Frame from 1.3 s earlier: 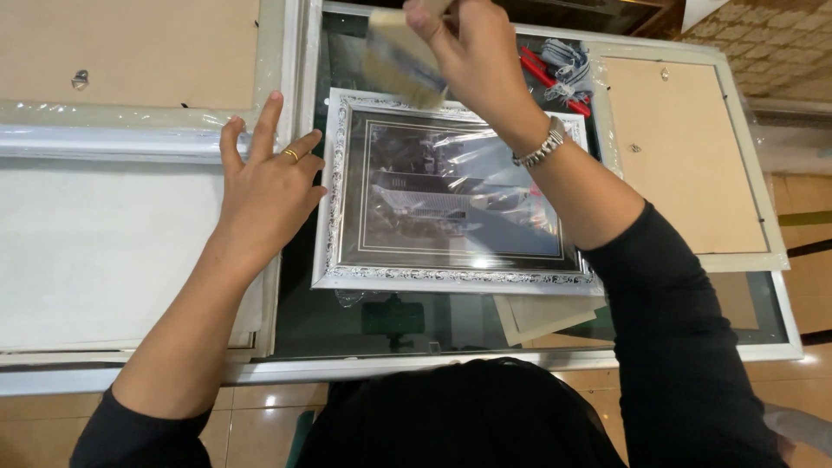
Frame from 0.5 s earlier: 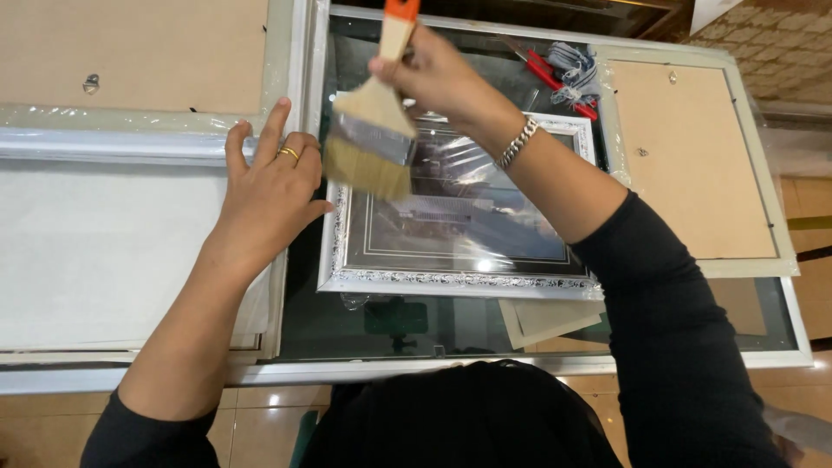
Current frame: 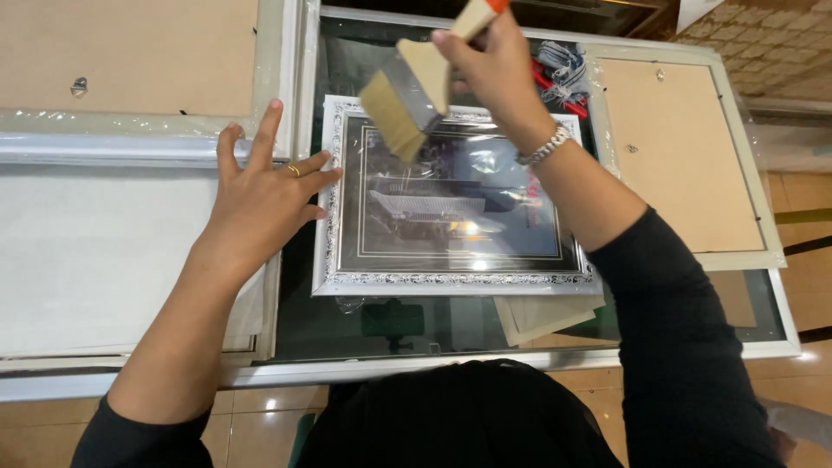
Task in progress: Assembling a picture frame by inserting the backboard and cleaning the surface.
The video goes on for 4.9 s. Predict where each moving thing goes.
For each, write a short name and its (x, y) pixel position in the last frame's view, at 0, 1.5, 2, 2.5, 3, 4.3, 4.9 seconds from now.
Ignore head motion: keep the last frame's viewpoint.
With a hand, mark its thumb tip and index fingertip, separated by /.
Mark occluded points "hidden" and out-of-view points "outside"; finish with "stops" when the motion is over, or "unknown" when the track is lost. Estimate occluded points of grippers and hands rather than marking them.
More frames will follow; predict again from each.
wide paintbrush with orange-tipped handle: (426, 70) (510, 158) (603, 181) (429, 226) (643, 170) (423, 66) (423, 66)
blue-grey cloth: (563, 72) (563, 72) (563, 72) (563, 72) (563, 72) (555, 71) (534, 141)
right hand: (444, 37)/(460, 22) (522, 147)/(540, 126) (605, 168)/(615, 160) (445, 214)/(458, 196) (662, 151)/(676, 143) (554, 43)/(571, 42) (549, 127)/(540, 111)

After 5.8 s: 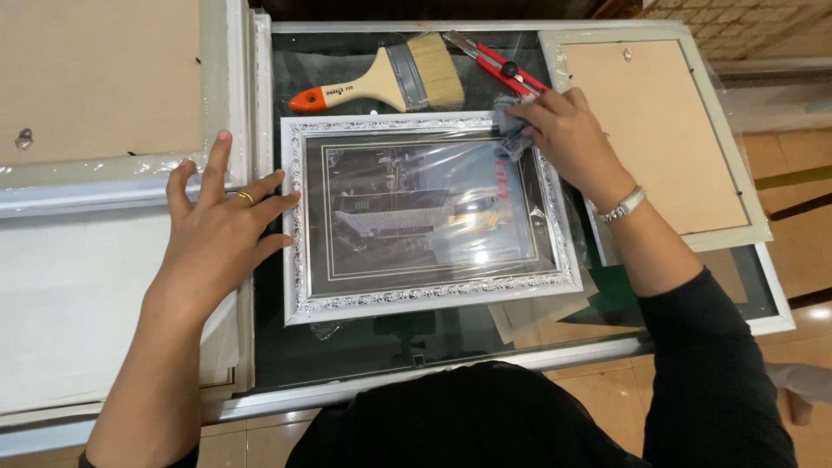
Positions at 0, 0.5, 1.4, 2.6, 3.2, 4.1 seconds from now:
blue-grey cloth: (514, 127) (473, 237) (473, 132) (363, 245) (334, 273) (300, 200)
left hand: (291, 242)/(289, 200) (293, 245)/(293, 196) (289, 242)/(293, 193) (289, 244)/(294, 197) (285, 246)/(284, 183) (290, 248)/(270, 211)
right hand: (527, 134)/(510, 113) (500, 233)/(473, 222) (494, 145)/(473, 124) (389, 243)/(345, 236) (362, 274)/(320, 266) (328, 202)/(290, 191)

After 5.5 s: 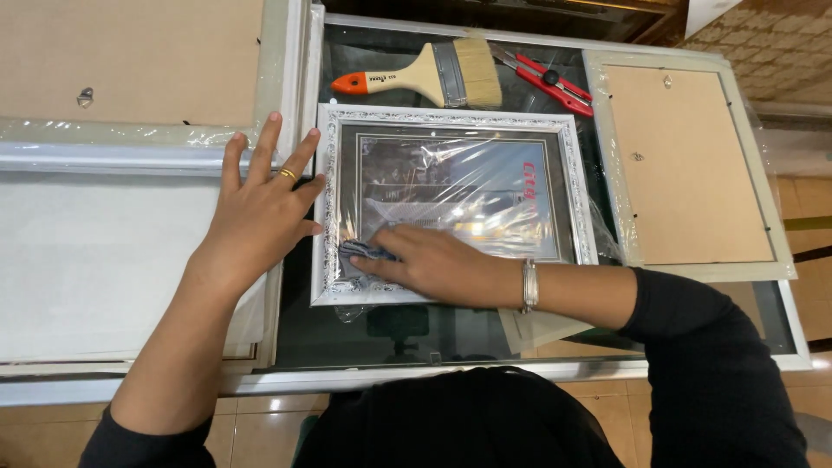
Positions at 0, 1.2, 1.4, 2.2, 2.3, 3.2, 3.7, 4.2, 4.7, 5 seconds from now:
blue-grey cloth: (363, 260) (456, 250) (465, 220) (517, 171) (523, 149) (532, 138) (521, 237) (513, 249) (499, 174) (460, 212)
left hand: (320, 227)/(316, 182) (321, 227)/(334, 186) (323, 227)/(335, 185) (320, 224)/(334, 185) (319, 223)/(335, 184) (370, 313)/(369, 205) stops
right hand: (387, 267)/(348, 255) (478, 258)/(445, 242) (489, 231)/(456, 216) (533, 184)/(508, 168) (537, 165)/(516, 147) (544, 160)/(526, 143) (557, 244)/(534, 231) (537, 262)/(512, 250) (512, 189)/(485, 175) (482, 226)/(454, 214)

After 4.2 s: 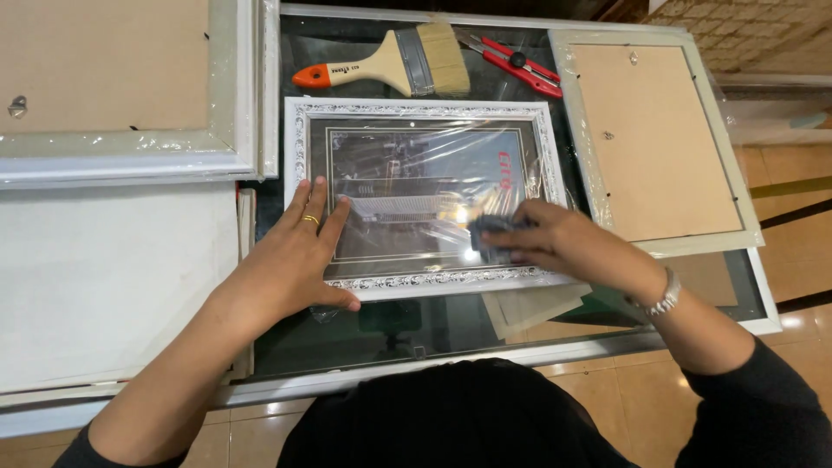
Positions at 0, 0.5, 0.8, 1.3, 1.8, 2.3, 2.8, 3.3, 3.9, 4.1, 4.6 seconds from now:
blue-grey cloth: (491, 238) (473, 163) (436, 204) (382, 255) (379, 140) (344, 136) (332, 237) (318, 242) (521, 240) (453, 245) (409, 224)
left hand: (355, 313)/(344, 202) (357, 312)/(345, 202) (357, 314)/(345, 202) (357, 314)/(344, 199) (341, 314)/(327, 190) (329, 305)/(302, 183) (297, 274)/(288, 183) (299, 282)/(292, 192) stops
right hand: (516, 250)/(491, 239) (487, 178)/(459, 165) (459, 217)/(430, 206) (412, 256)/(380, 253) (395, 158)/(370, 143) (365, 150)/(338, 138) (356, 238)/(337, 231) (338, 256)/(329, 245) (548, 255)/(544, 253) (473, 259)/(470, 254) (433, 234)/(419, 224)

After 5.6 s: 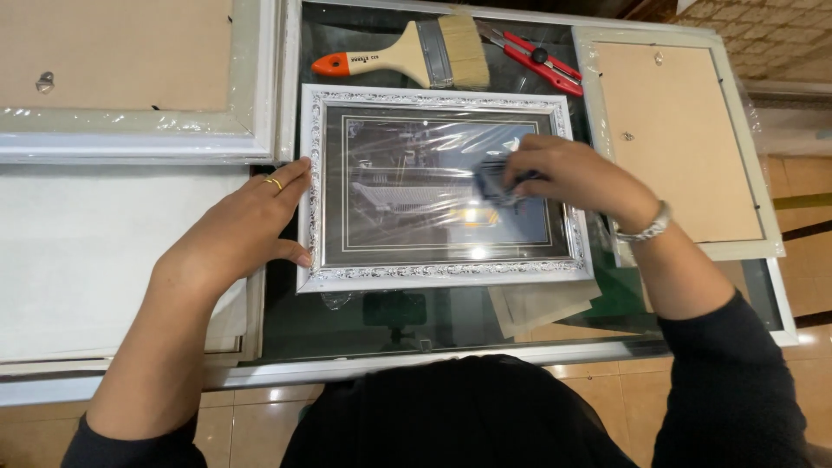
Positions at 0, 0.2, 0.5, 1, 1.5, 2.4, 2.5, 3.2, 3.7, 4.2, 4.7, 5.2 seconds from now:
blue-grey cloth: (495, 179) (527, 170) (350, 149) (531, 143) (332, 128) (328, 103) (347, 105) (389, 104) (455, 122) (413, 133) (453, 150) (391, 169)
left hand: (307, 268)/(303, 180) (308, 267)/(305, 180) (307, 267)/(305, 179) (307, 268)/(304, 180) (307, 267)/(305, 182) (308, 268)/(306, 181) (308, 268)/(306, 181) (308, 267)/(306, 181) (308, 269)/(306, 180) (320, 198)/(303, 176) (316, 171)/(307, 150) (302, 173)/(306, 147)
right hand: (514, 192)/(508, 183) (535, 181)/(527, 170) (368, 178)/(361, 162) (546, 162)/(531, 149) (355, 158)/(336, 135) (353, 132)/(332, 112) (374, 134)/(353, 116) (410, 128)/(395, 117) (480, 144)/(466, 132) (438, 157)/(418, 142) (484, 167)/(452, 154) (420, 178)/(394, 169)

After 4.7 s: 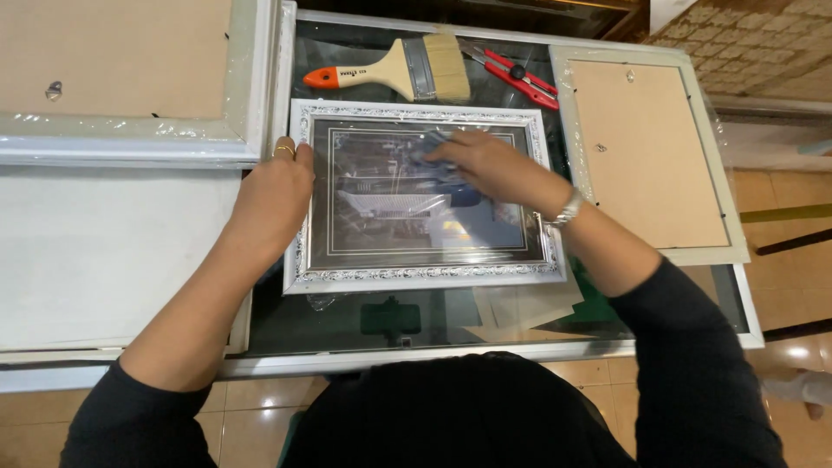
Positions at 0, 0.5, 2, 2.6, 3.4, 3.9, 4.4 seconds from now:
blue-grey cloth: (435, 155) (377, 171) (487, 203) (317, 226) (354, 240) (478, 248) (356, 247)
left hand: (306, 173)/(298, 153) (293, 174)/(296, 150) (291, 171)/(300, 149) (285, 173)/(296, 148) (289, 172)/(298, 149) stops
right hand: (465, 171)/(435, 158) (404, 181)/(380, 171) (512, 216)/(478, 205) (324, 247)/(318, 228) (387, 237)/(341, 216) (510, 254)/(485, 243) (389, 256)/(369, 239)

